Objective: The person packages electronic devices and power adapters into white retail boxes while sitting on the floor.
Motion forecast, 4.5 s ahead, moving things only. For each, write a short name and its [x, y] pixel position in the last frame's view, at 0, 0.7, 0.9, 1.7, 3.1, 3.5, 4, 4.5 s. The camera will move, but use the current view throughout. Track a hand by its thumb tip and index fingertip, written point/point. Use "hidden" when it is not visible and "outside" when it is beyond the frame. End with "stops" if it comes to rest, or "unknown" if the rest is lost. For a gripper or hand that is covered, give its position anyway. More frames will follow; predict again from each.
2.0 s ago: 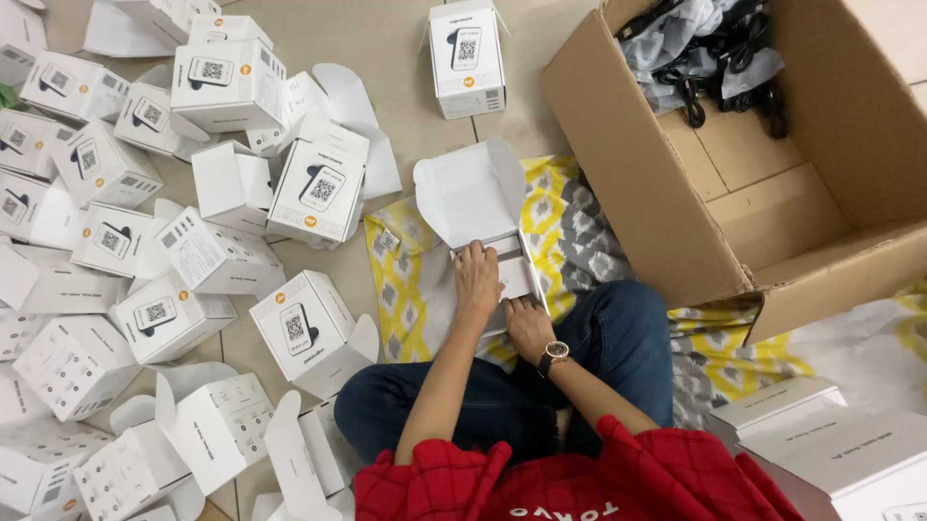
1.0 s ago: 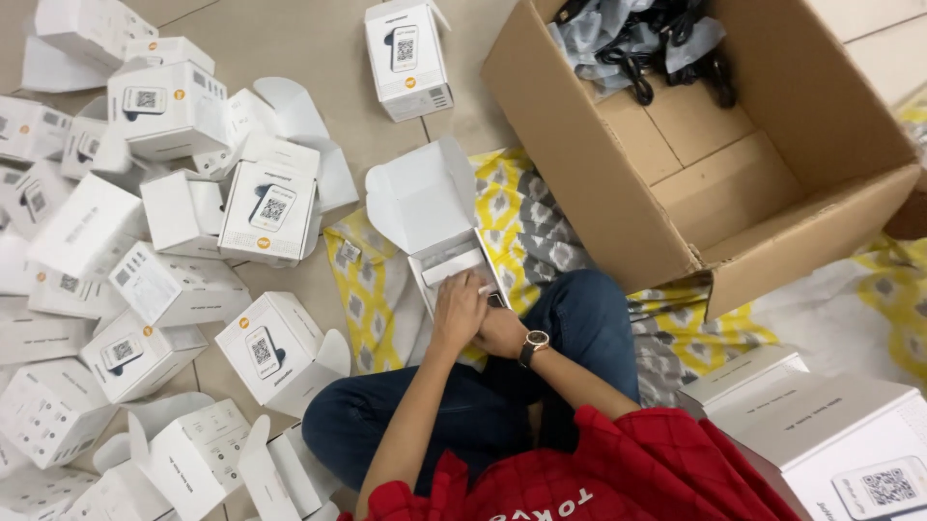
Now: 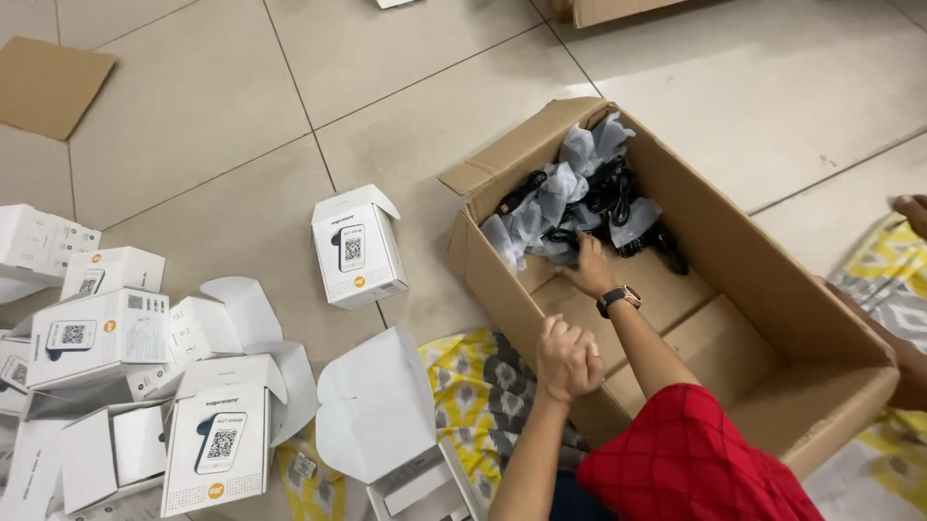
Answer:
white retail box: [422, 489] [422, 489] [422, 489] [422, 489] [422, 489] [422, 489] [422, 489] [437, 510]
coiled black cable: hidden hidden hidden [629, 327] outside outside outside outside
power adapter in plastic sleeve: hidden hidden hidden [601, 318] outside outside outside outside
left hand: [592, 346]/[588, 348] [605, 346]/[596, 350] [603, 346]/[595, 349] [619, 354]/[603, 353] outside outside outside outside
right hand: [560, 266]/[580, 226] [564, 268]/[553, 248] [556, 262]/[543, 240] [617, 327]/[621, 311] outside outside outside outside

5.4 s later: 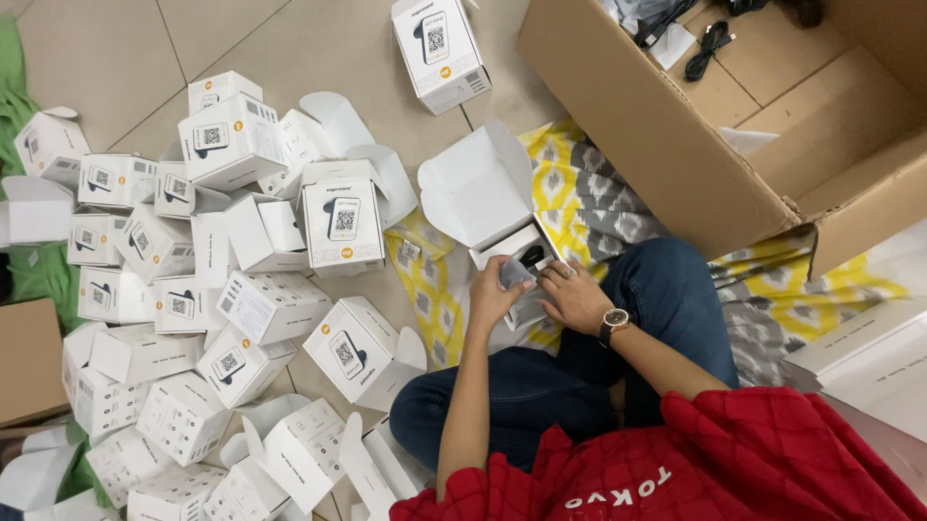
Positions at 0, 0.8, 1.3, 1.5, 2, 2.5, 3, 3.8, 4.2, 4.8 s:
power adapter in plastic sleeve: [514, 274] [515, 263] [520, 264] [519, 263] [515, 262] [507, 255] hidden hidden hidden hidden
left hand: [532, 282]/[514, 258] [523, 281]/[520, 248] [524, 276]/[509, 256] [523, 275]/[506, 253] [524, 282]/[509, 272] [507, 268]/[504, 271] [509, 271]/[495, 249] [473, 232]/[450, 224] [508, 300]/[491, 281] [515, 301]/[506, 286]
right hand: [540, 304]/[540, 281] [539, 304]/[539, 281] [540, 303]/[539, 279] [540, 304]/[539, 281] [537, 303]/[535, 276] [534, 310]/[533, 268] [531, 322]/[529, 267] [539, 310]/[527, 257] [560, 287]/[564, 263] [558, 264]/[554, 253]

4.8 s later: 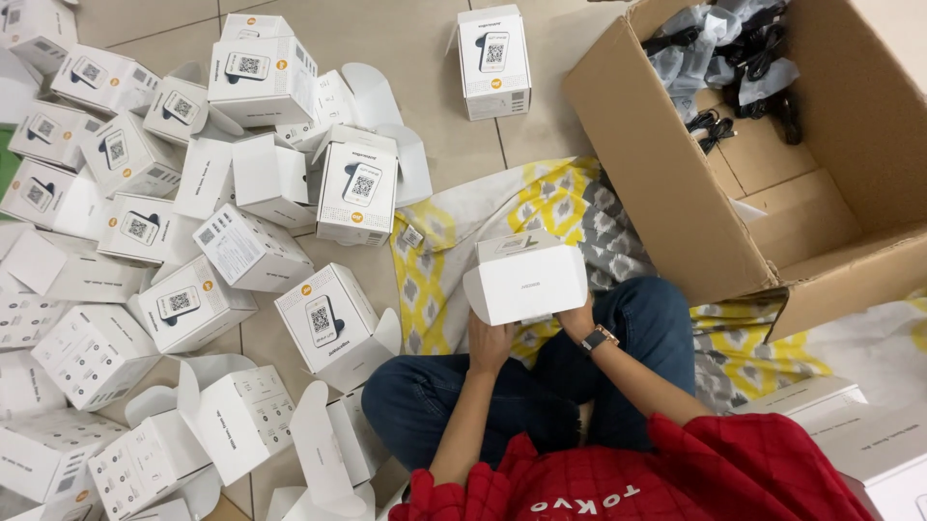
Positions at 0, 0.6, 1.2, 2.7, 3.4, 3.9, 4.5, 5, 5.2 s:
white retail box: [527, 278] [524, 282] [504, 271] [511, 269] [506, 241] [512, 269] outside outside outside
left hand: [512, 310]/[506, 294] [463, 322]/[456, 316] [494, 288]/[466, 278] [519, 323]/[493, 286] [495, 256]/[466, 252] [482, 280]/[482, 281] outside/[916, 408] [859, 491]/[837, 424] [727, 375]/[717, 347]
right hand: [550, 292]/[549, 281] [620, 291]/[610, 279] [530, 274]/[546, 257] [530, 313]/[543, 282] [523, 239]/[543, 235] [549, 267]/[554, 274] outside outside [906, 487]/outside

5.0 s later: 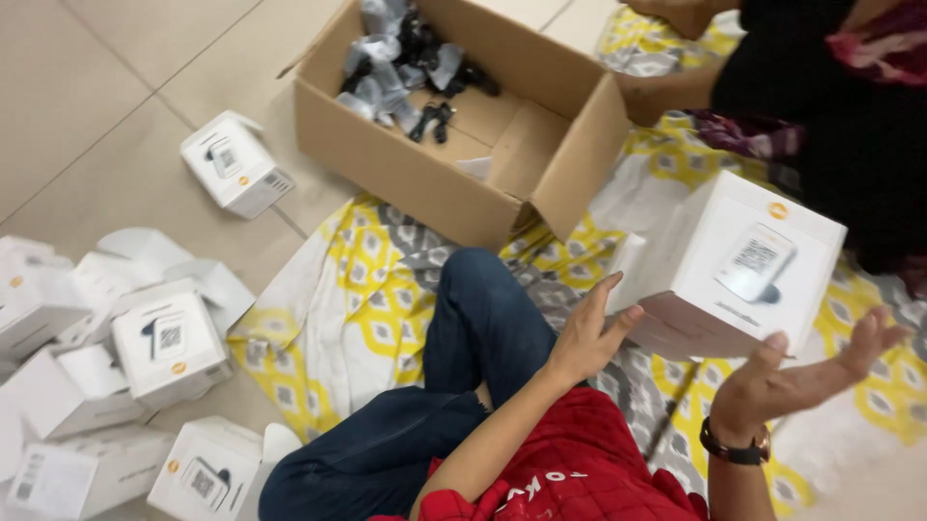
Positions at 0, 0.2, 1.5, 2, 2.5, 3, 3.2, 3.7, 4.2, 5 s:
white retail box: [235, 165] [235, 165] [236, 173] [312, 243] [332, 278] [324, 294] [345, 301] [350, 317] [365, 316] [361, 317]
left hand: [639, 314]/[613, 276] [529, 293]/[519, 276] [292, 182]/[223, 192] [336, 308]/[262, 263] [408, 333]/[365, 290] [320, 332]/[323, 314] [340, 333]/[342, 329] [252, 266]/[242, 260] [364, 327]/[340, 299] [376, 337]/[377, 332]
right hand: [779, 335]/[863, 320] [630, 295]/[644, 274] [408, 319]/[381, 257] [377, 325]/[377, 268] [391, 282]/[374, 289] [361, 329]/[345, 306] [392, 342]/[382, 315] [402, 350]/[377, 321] [405, 344]/[382, 331] [399, 361]/[392, 347]

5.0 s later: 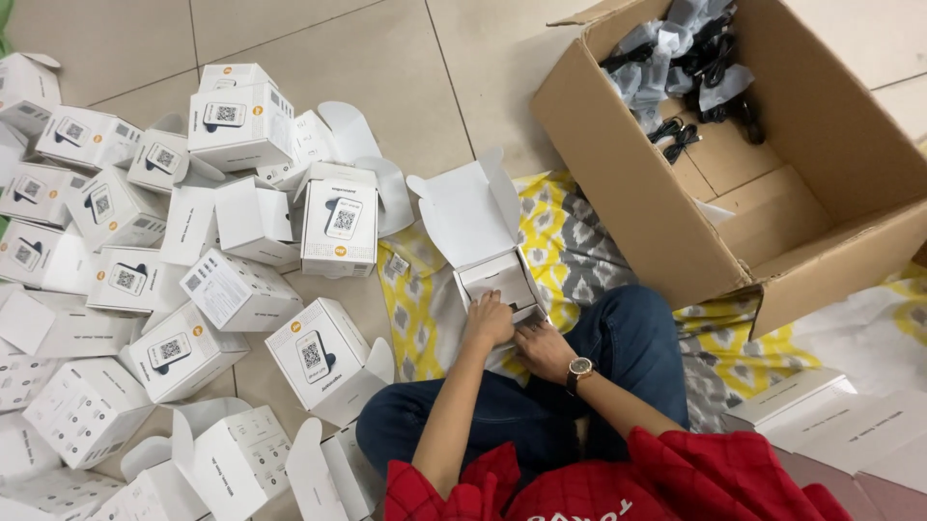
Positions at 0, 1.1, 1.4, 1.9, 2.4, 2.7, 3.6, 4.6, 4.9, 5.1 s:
coiled black cable: [679, 142] [679, 142] [679, 142] [679, 142] [672, 143] [671, 164] [711, 198] [487, 298] stops
power adapter in plastic sleeve: [713, 213] [713, 213] [713, 213] [713, 213] [713, 213] [713, 213] [699, 222] [446, 320] [483, 323] [490, 322]
left hand: [505, 320]/[506, 315] [496, 317]/[501, 305] [510, 304]/[514, 281] [675, 182]/[660, 174] [673, 167]/[662, 179] [671, 167]/[661, 177] [643, 260]/[631, 229] [441, 320]/[440, 315] [487, 335]/[471, 307] [490, 341]/[486, 316]
right hand: [518, 357]/[519, 341] [502, 368]/[512, 341] [520, 330]/[515, 317] [722, 167]/[725, 158] [681, 174]/[660, 141] [664, 182]/[660, 164] [692, 204]/[705, 201] [474, 304]/[483, 282] [484, 296]/[479, 314] [495, 302]/[493, 311]

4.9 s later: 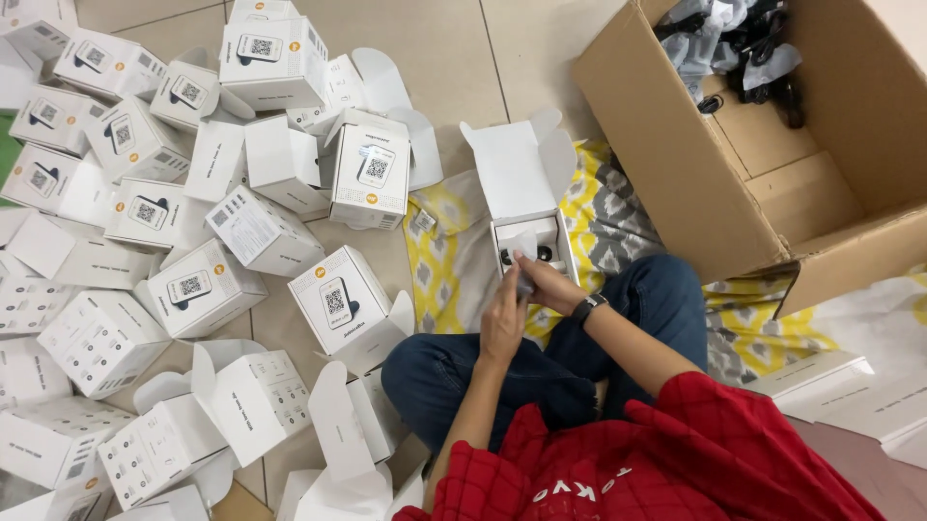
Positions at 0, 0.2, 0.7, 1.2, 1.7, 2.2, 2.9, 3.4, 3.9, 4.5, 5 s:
white retail box: [533, 255] [533, 255] [533, 255] [524, 252] [519, 262] [517, 260] [521, 260] [517, 256] [514, 258] [522, 255] [524, 250]
power adapter in plastic sleeve: [521, 278] [528, 278] [521, 276] [522, 262] [527, 262] [524, 257] [523, 257] [518, 249] hidden hidden hidden
left hand: [520, 293]/[507, 262] [523, 298]/[523, 272] [520, 300]/[504, 258] [525, 275]/[509, 241] [520, 273]/[519, 246] [522, 273]/[508, 249] [520, 266]/[507, 241] [518, 266]/[513, 268] [520, 244]/[511, 227] [514, 208]/[491, 185] [517, 263]/[482, 231]
right hand: [518, 253]/[509, 273] [525, 262]/[522, 272] [516, 300]/[518, 290] [540, 261]/[539, 234] [540, 273]/[537, 248] [538, 271]/[537, 250] [539, 275]/[537, 254] [533, 292]/[570, 244] [538, 290]/[543, 255] [538, 290]/[545, 250] [541, 267]/[581, 237]

